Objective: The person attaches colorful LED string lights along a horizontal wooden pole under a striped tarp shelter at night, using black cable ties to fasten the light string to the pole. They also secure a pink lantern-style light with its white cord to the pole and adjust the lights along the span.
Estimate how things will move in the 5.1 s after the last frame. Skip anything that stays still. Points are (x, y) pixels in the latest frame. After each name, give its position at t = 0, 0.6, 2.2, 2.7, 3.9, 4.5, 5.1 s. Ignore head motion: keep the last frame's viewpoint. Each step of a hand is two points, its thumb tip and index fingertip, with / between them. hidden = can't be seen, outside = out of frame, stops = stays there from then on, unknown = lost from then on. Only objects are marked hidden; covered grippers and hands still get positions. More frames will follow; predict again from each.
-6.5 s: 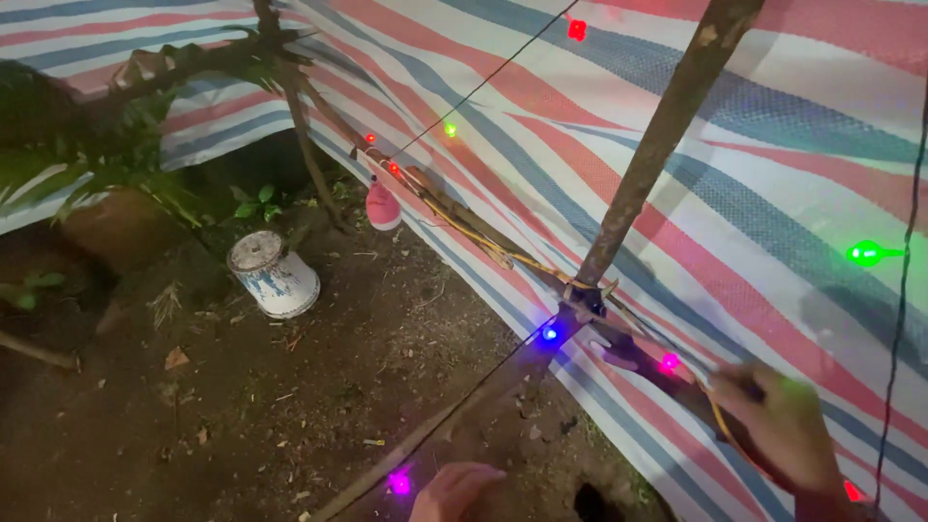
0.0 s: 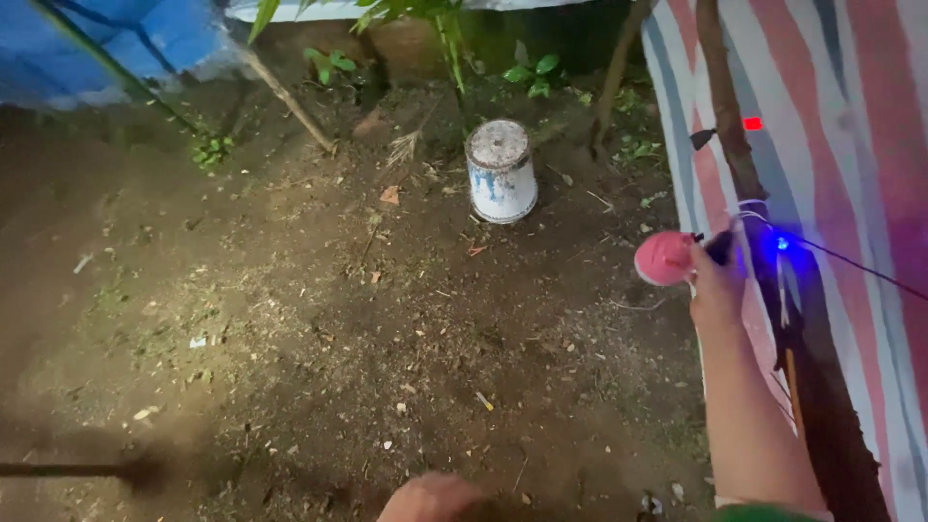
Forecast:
pink lantern-style bulb: (666, 258) (656, 290) (682, 271) (728, 265) (761, 319) (693, 366) (634, 334)
small black hand tool: (719, 246) (722, 227) (915, 358) (775, 194) (858, 281) (757, 346) (888, 295)
left hand: outside/(491, 490) (527, 485)/(541, 463) (691, 226)/(707, 207) (741, 208)/(744, 124) (686, 332)/(685, 303) (719, 375)/(714, 321) (666, 310)/(657, 289)
right hand: (695, 249)/(715, 230) (691, 240)/(688, 224) (893, 362)/(916, 365) (762, 220)/(749, 205) (834, 268)/(832, 275) (771, 287)/(754, 284) (877, 313)/(869, 313)

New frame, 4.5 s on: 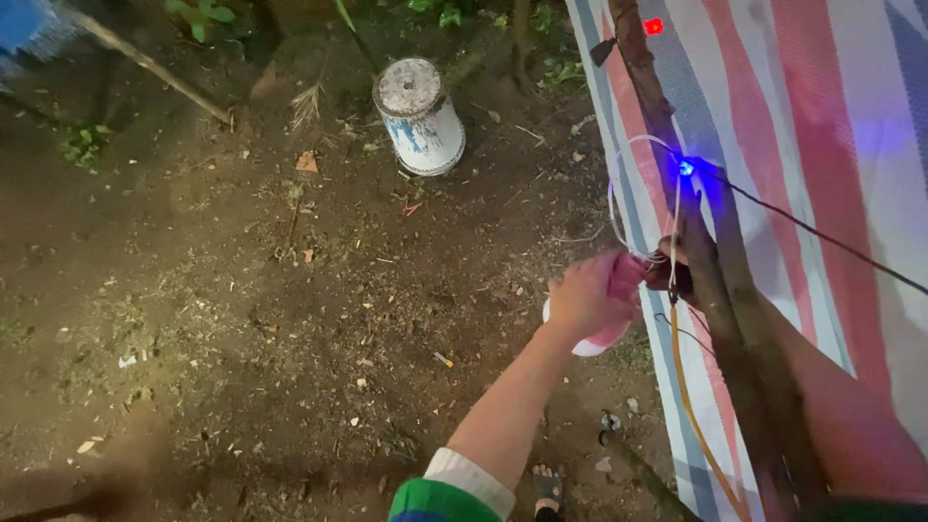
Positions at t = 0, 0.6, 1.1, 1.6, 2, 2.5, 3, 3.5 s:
pink lantern-style bulb: (606, 304) (547, 283) (509, 89) (629, 16) (659, 15) (825, 79) (867, 232) (775, 303)
white and yellow power cord: (673, 297) (673, 297) (673, 297) (673, 297) (673, 297) (691, 326) (678, 383) (639, 371)
small black hand tool: (667, 273) (766, 207) (904, 59) (844, 86) (868, 87) outside outside (851, 386)
left hand: (630, 310)/(622, 257) (575, 254)/(567, 234) (634, 75)/(643, 44) (809, 42)/outside (814, 79)/(872, 4) (767, 116)/(838, 5) (580, 296)/(589, 253) (558, 406)/(576, 378)
right hand: (673, 213)/(660, 212) (756, 227)/(754, 226) (832, 84)/(823, 36) (773, 109)/(790, 128) (769, 126)/(828, 78) outside/(920, 56) outside (904, 337)/(883, 333)

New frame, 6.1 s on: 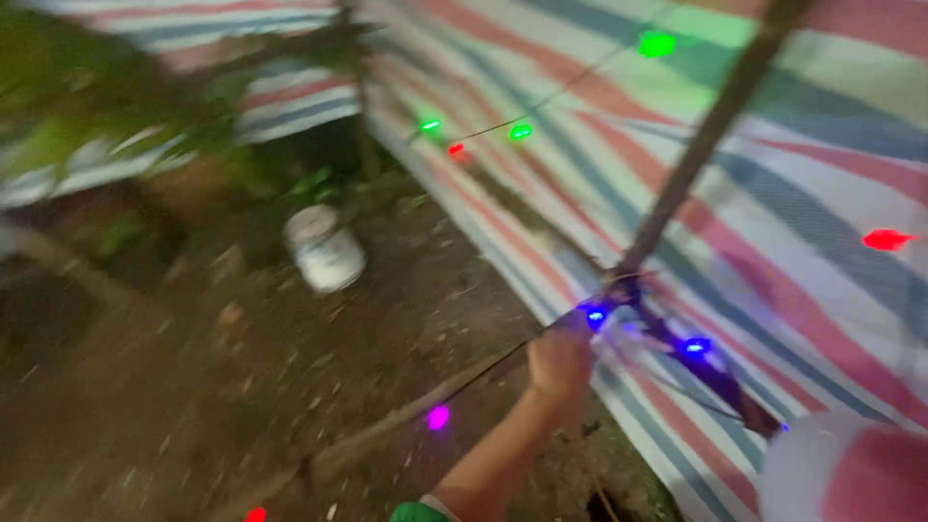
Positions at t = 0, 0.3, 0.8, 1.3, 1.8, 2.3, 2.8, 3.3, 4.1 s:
pink lantern-style bulb: (848, 471) (557, 438) outside (124, 513) outside outside outside outside outside
white and yellow power cord: hidden hidden outside (305, 465) (381, 455) (336, 484) (316, 491) (337, 472) (381, 416)
small black hand tool: hidden (698, 481) (189, 493) (168, 496) (171, 520) outside outside outside outside
left hand: (579, 343)/(577, 320) (552, 492)/(538, 448) outside outside outside outside outside outside outside
right hand: (884, 409)/(885, 429) (636, 418)/(644, 435) (151, 512)/(155, 511) (140, 512)/(144, 519) outside outside outside outside outside

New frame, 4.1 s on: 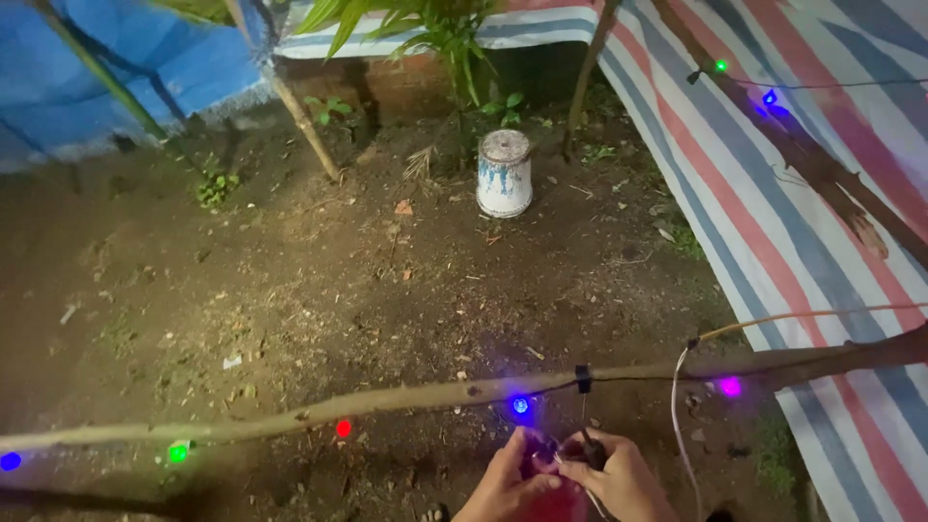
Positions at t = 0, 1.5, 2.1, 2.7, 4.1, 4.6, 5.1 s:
pink lantern-style bulb: (551, 496) (533, 472) (530, 464) (529, 456) (530, 459) (523, 468) (529, 475)
small black hand tool: (593, 452) (568, 466) (565, 470) (560, 465) (573, 464) (570, 474) (566, 482)
left hand: (557, 480)/(550, 450) (526, 456)/(540, 445) (518, 447)/(531, 431) (520, 445)/(531, 436) (521, 449)/(521, 433) (531, 455)/(537, 449) (531, 461)/(537, 450)
right hand: (567, 471)/(564, 462) (553, 478)/(552, 465) (545, 478)/(550, 469) (536, 469)/(535, 454) (555, 473)/(542, 445) (554, 484)/(544, 460) (564, 495)/(555, 476)

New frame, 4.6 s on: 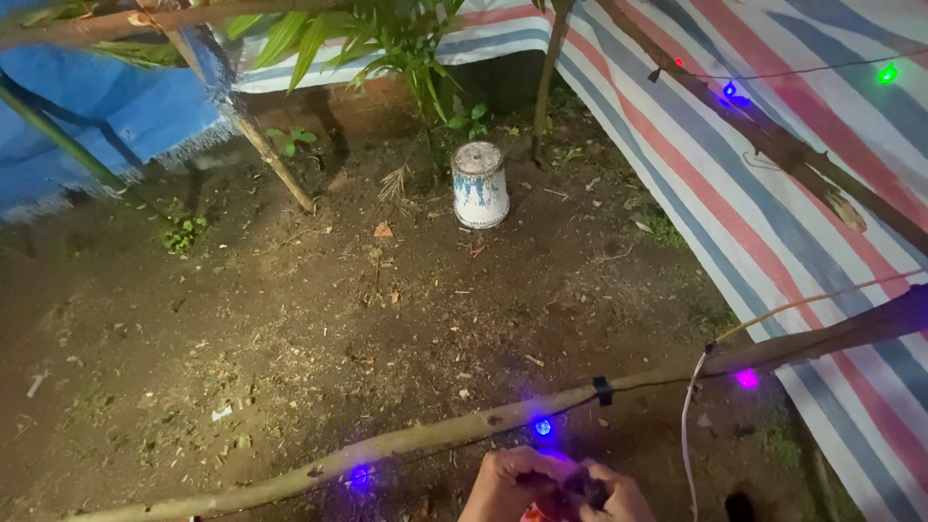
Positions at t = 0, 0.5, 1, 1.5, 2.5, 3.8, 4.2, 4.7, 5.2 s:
pink lantern-style bulb: (548, 496) (554, 501) (554, 494) (558, 496) (566, 493) (552, 477) (551, 473) (539, 470) (532, 476)
white and yellow power cord: (706, 352) (701, 348) (704, 354) (702, 351) (707, 358) (718, 374) (719, 378) stops
small black hand tool: (594, 492) (591, 499) (586, 503) (589, 497) (608, 507) outside outside outside outside
left hand: (556, 484)/(563, 477) (557, 490)/(562, 477) (548, 498)/(554, 484) (554, 481)/(559, 480) (558, 491)/(564, 487) (571, 515)/(575, 509) (569, 517)/(571, 519) (562, 516)/(564, 520) outside
right hand: (581, 505)/(566, 481) (592, 513)/(578, 495) (574, 518)/(552, 490) (578, 510)/(560, 484) (594, 519)/(582, 498) outside outside outside/(570, 521) outside/(590, 518)

